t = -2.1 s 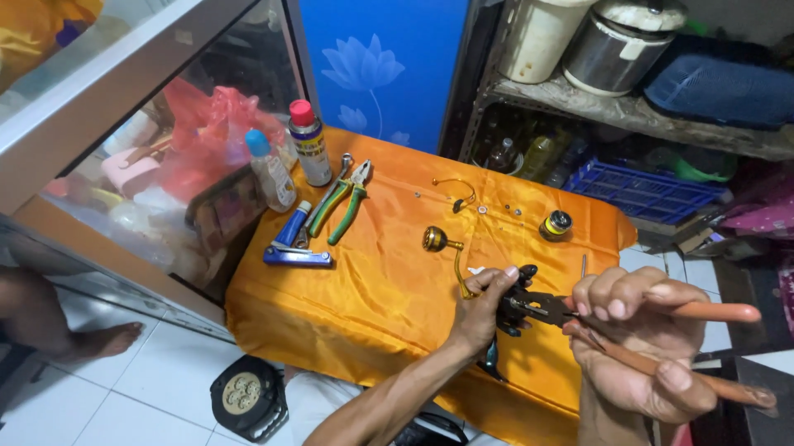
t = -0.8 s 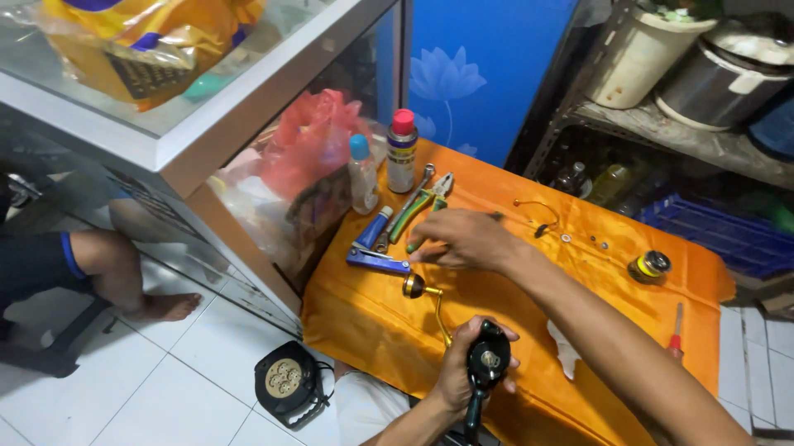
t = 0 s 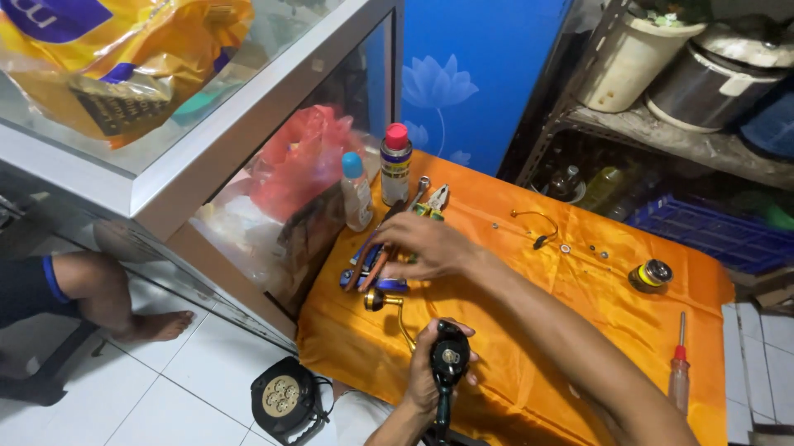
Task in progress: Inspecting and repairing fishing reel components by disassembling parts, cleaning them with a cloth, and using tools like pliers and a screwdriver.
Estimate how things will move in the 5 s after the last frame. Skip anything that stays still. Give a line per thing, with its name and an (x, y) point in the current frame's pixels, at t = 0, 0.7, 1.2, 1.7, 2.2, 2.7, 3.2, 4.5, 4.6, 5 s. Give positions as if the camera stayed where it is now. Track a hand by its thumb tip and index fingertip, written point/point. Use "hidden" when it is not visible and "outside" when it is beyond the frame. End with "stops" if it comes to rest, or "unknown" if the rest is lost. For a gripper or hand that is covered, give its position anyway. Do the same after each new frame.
black fishing reel with gold handle: (449, 356) (452, 344) (472, 313) (558, 294) (559, 319) (600, 359) (616, 367) (630, 357) stops
green and yellow pliers: (429, 211) (432, 213) (580, 277) (629, 334) (737, 395) outside outside outside outside outside
left hand: (435, 323)/(457, 330) (436, 310)/(462, 316) (453, 279)/(473, 284) (537, 255)/(562, 265) (553, 282)/(570, 288) (594, 320)/(611, 331) (612, 326)/(631, 339) (625, 312)/(625, 335) (627, 314)/(625, 339) (625, 320)/(622, 344)
right hand: (386, 272)/(375, 242) (444, 240)/(433, 235) (618, 225)/(602, 236) (605, 281)/(659, 305) outside outside outside outside outside outside

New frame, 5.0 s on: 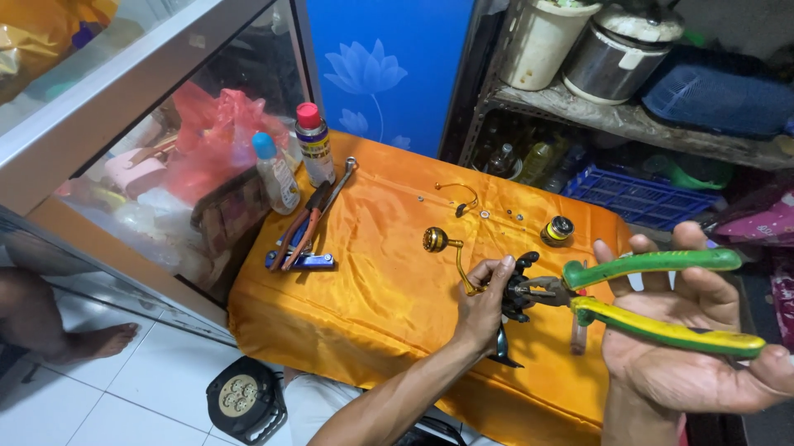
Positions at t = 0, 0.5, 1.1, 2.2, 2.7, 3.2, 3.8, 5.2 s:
black fishing reel with gold handle: (515, 295) (520, 304) (523, 301) (518, 307) (516, 305) (514, 303) (518, 312) (510, 300)
green and yellow pliers: (620, 296) (624, 305) (639, 314) (652, 326) (645, 326) (644, 321) (646, 331) (638, 338)
left hand: (511, 259)/(512, 282) (517, 264)/(526, 283) (521, 263)/(529, 278) (516, 268)/(518, 294) (512, 268)/(517, 290) (513, 265)/(518, 288) (516, 272)/(517, 300) (503, 267)/(513, 275)
right hand: (769, 350)/(692, 274) (783, 368)/(688, 295) (791, 390)/(694, 308) outside/(707, 336) outside/(696, 356) (782, 402)/(692, 332) outside/(692, 346) outside/(695, 362)

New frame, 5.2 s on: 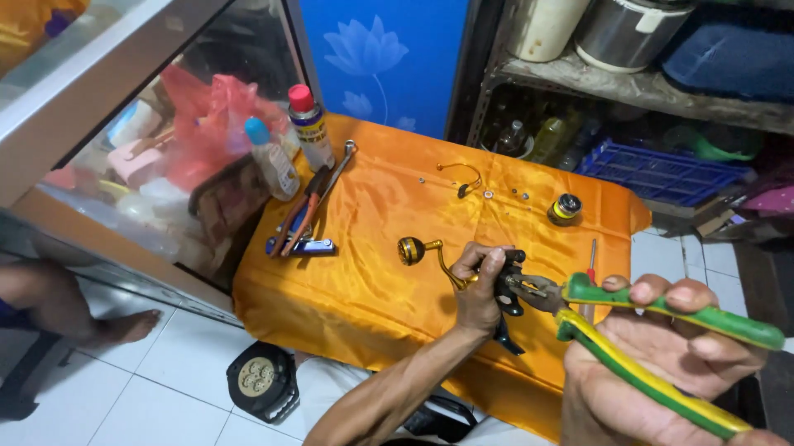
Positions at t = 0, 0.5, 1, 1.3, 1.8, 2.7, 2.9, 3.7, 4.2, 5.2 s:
black fishing reel with gold handle: (507, 284) (492, 266) (468, 271) (467, 277) (479, 284) (469, 287) (470, 286) (473, 273) (496, 262) (516, 260)
green and yellow pliers: (620, 325) (631, 342) (604, 230) (519, 203) (346, 193) (340, 207) (353, 203) (347, 197) stops
left hand: (499, 251)/(510, 258) (483, 232)/(500, 236) (463, 235)/(479, 241) (467, 241)/(487, 259) (479, 250)/(494, 264) (473, 255)/(485, 265) (472, 254)/(485, 263) (471, 241)/(485, 252) (500, 226)/(501, 243) (514, 224)/(514, 240)
right hand: (755, 440)/(692, 348) (772, 414)/(774, 377) (569, 234)/(613, 229) (497, 196)/(487, 168) (331, 241)/(333, 234) (343, 224)/(336, 217) (358, 224)/(356, 220) (471, 229)/(462, 215) (518, 267)/(518, 260) (535, 262)/(536, 265)

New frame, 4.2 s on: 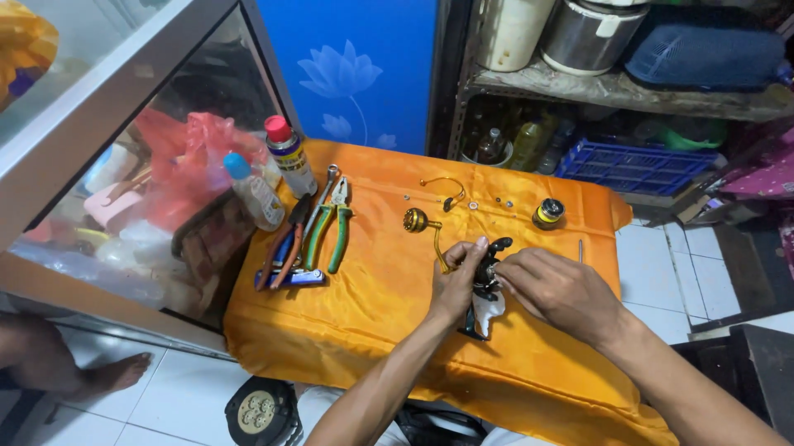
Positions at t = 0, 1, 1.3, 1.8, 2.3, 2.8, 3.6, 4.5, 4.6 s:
black fishing reel with gold handle: (485, 275) (504, 271) (497, 260) (485, 258) (485, 262) (486, 260) (487, 262) (492, 270) (492, 269)
left hand: (485, 239)/(488, 256) (498, 236)/(500, 251) (497, 225)/(503, 243) (487, 228)/(500, 243) (486, 228)/(505, 247) (487, 225)/(499, 242) (488, 230)/(495, 245) (487, 240)/(495, 258) (488, 240)/(498, 258)
right hand: (506, 281)/(505, 273) (522, 273)/(524, 275) (510, 275)/(506, 253) (496, 272)/(494, 260) (494, 272)/(503, 250) (494, 273)/(499, 253) (495, 275)/(497, 256) (501, 284)/(503, 265) (501, 284)/(503, 264)

